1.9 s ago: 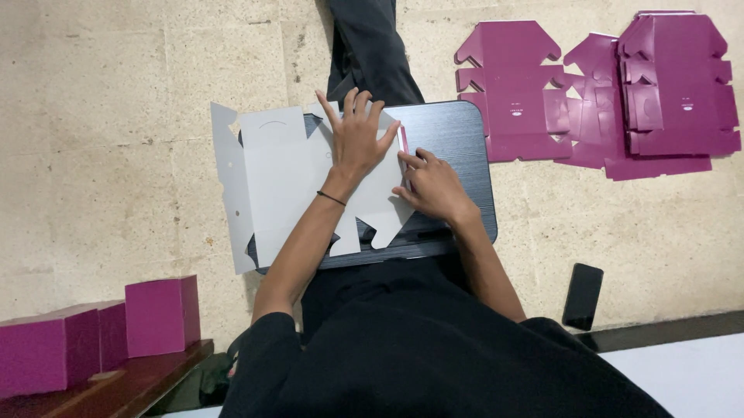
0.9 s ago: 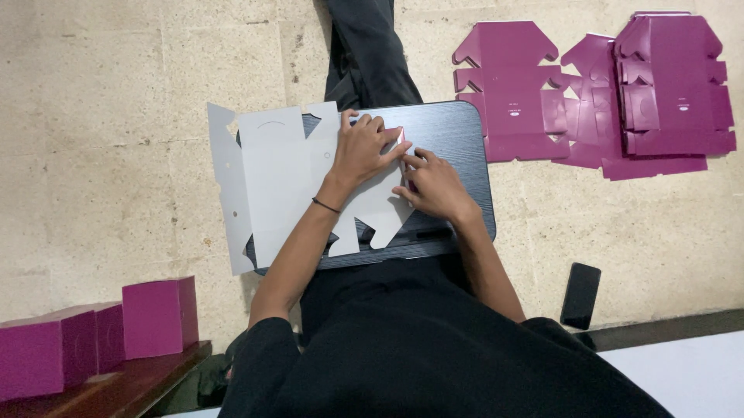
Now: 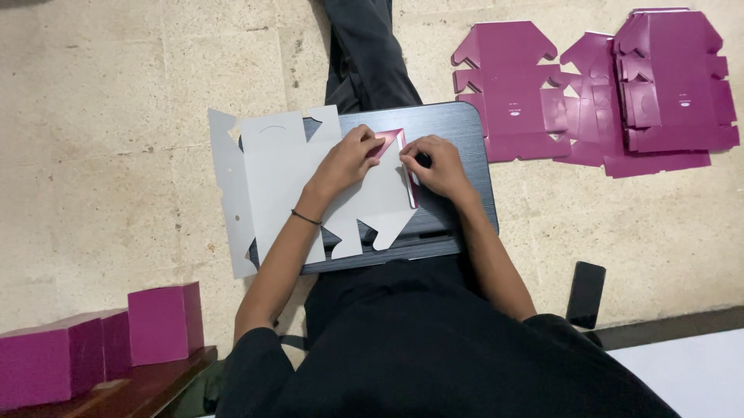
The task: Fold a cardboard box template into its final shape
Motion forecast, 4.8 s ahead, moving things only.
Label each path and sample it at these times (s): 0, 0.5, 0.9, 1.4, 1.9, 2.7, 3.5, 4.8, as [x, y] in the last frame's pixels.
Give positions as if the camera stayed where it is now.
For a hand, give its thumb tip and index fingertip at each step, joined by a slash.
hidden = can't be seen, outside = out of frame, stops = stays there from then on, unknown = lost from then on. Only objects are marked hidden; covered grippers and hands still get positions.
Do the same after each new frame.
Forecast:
white and magenta cardboard box template: [314, 188] [315, 190] [319, 189] [319, 189] [318, 189] [317, 188] [295, 186] [285, 189]
left hand: [379, 162]/[384, 143] [381, 167]/[373, 133] [388, 172]/[379, 140] [378, 141]/[373, 144] [374, 137]/[371, 142] [374, 137]/[370, 141] [335, 116]/[335, 121] [322, 111]/[321, 116]
right hand: [401, 158]/[408, 161] [390, 137]/[400, 127] [390, 137]/[406, 149] [399, 130]/[411, 152] [404, 127]/[411, 152] [408, 125]/[420, 154] [397, 150]/[392, 131] [373, 174]/[372, 141]

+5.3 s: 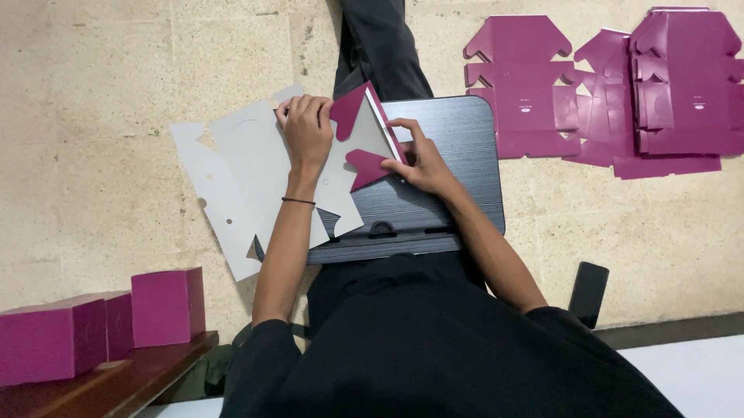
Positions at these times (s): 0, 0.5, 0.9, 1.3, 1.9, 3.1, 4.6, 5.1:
white and magenta cardboard box template: [292, 179] [291, 178] [291, 176] [317, 162] [321, 167] stops
left hand: [330, 99]/[331, 106] [329, 100]/[330, 106] [340, 106]/[334, 90] [408, 224]/[410, 233] [383, 194]/[394, 219] [376, 192]/[385, 215] [374, 188]/[388, 211] [375, 186]/[389, 209]
right hand: [382, 164]/[387, 124] [381, 161]/[395, 178] [389, 154]/[394, 177] [414, 173]/[409, 193] [393, 191]/[398, 218] [580, 217]/[604, 217] [578, 282]/[595, 266] [571, 272]/[591, 256]

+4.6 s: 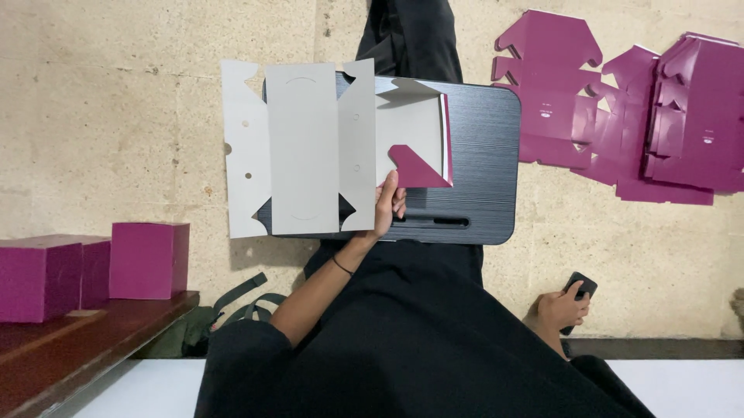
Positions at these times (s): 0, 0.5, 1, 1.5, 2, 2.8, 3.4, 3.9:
left hand: [392, 172]/[401, 198] [394, 170]/[402, 196] [392, 170]/[399, 197] [396, 174]/[396, 203] [393, 175]/[393, 206] stops
right hand: [563, 292]/[582, 280] [560, 282]/[582, 270] [509, 179]/[513, 187] [416, 178]/[403, 204] [427, 175]/[408, 201] [445, 172]/[420, 194] [440, 172]/[419, 195] [409, 180]/[404, 197]

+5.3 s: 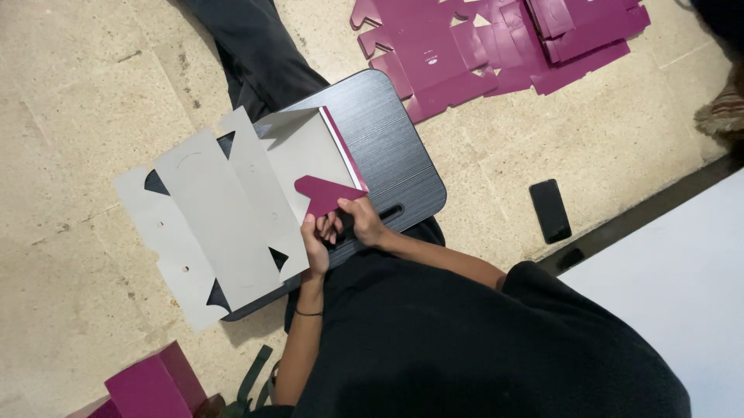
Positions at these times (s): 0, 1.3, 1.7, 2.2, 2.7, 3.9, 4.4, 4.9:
white and magenta cardboard box template: [241, 209] [273, 173] [275, 176] [291, 169] [301, 168] [310, 156] [295, 167] [306, 170]
left hand: [310, 211]/[323, 230] [290, 213]/[325, 224] [297, 206]/[325, 215] [312, 202]/[334, 212] [328, 203]/[341, 211] [291, 237]/[301, 230] [286, 211]/[315, 220] [296, 211]/[320, 225]
right hand: [334, 200]/[327, 223] [357, 184]/[361, 205] [345, 189]/[346, 210] [329, 201]/[336, 220] [343, 195]/[350, 215] [355, 183]/[366, 200] [330, 201]/[338, 221] [323, 202]/[328, 221]

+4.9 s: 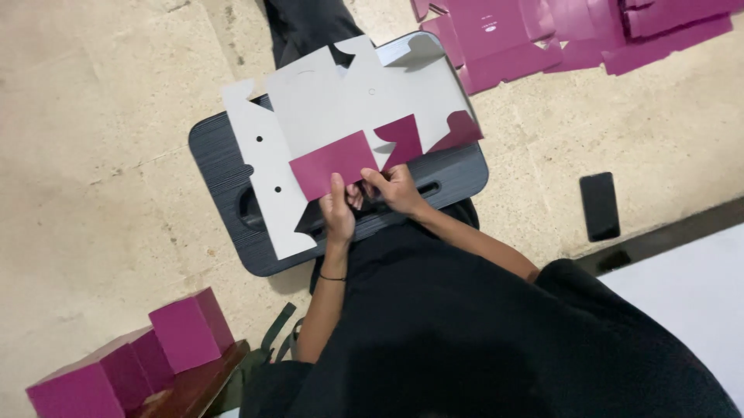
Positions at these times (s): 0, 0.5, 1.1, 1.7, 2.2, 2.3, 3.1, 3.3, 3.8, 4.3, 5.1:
white and magenta cardboard box template: [349, 135] [358, 128] [370, 117] [393, 103] [393, 101] [398, 102] [404, 103] [394, 106] [366, 102] [351, 132] [315, 179]
left hand: [334, 176]/[357, 193] [339, 176]/[357, 196] [348, 171]/[359, 189] [337, 194]/[315, 161] [338, 171]/[302, 156] [345, 171]/[310, 149] [336, 171]/[353, 184] [338, 175]/[351, 180] [332, 178]/[341, 185] [370, 194]/[359, 175] [399, 227]/[408, 222]
right hand: [363, 169]/[366, 190] [358, 172]/[363, 188] [357, 170]/[362, 187] [383, 145]/[383, 171] [361, 179]/[371, 189] [358, 194]/[373, 191] [352, 173]/[365, 193] [359, 174]/[362, 193] [376, 161]/[379, 152] [408, 147]/[400, 128] [370, 125]/[360, 105]

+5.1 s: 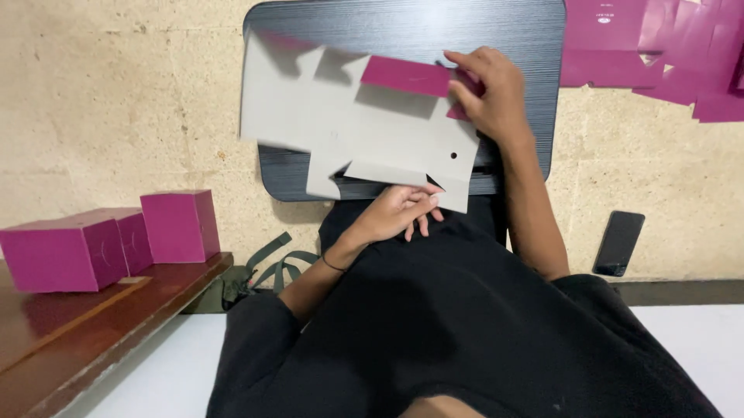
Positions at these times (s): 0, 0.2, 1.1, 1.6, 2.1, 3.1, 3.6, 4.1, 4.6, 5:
white and magenta cardboard box template: [366, 118] [359, 113] [350, 100] stops
left hand: [436, 201]/[444, 197] [437, 187]/[442, 179] [415, 130]/[421, 115] [427, 137]/[433, 108] [438, 131]/[441, 95] [435, 129]/[455, 101] [436, 128]/[451, 102] stops
right hand: [446, 81]/[446, 54] [453, 80]/[457, 53] [452, 119]/[462, 112] [454, 113]/[463, 109] [455, 102]/[486, 60] [440, 117]/[453, 70] [465, 102]/[460, 66] [433, 120]/[454, 72] [465, 98]/[466, 64] [436, 113]/[466, 64]

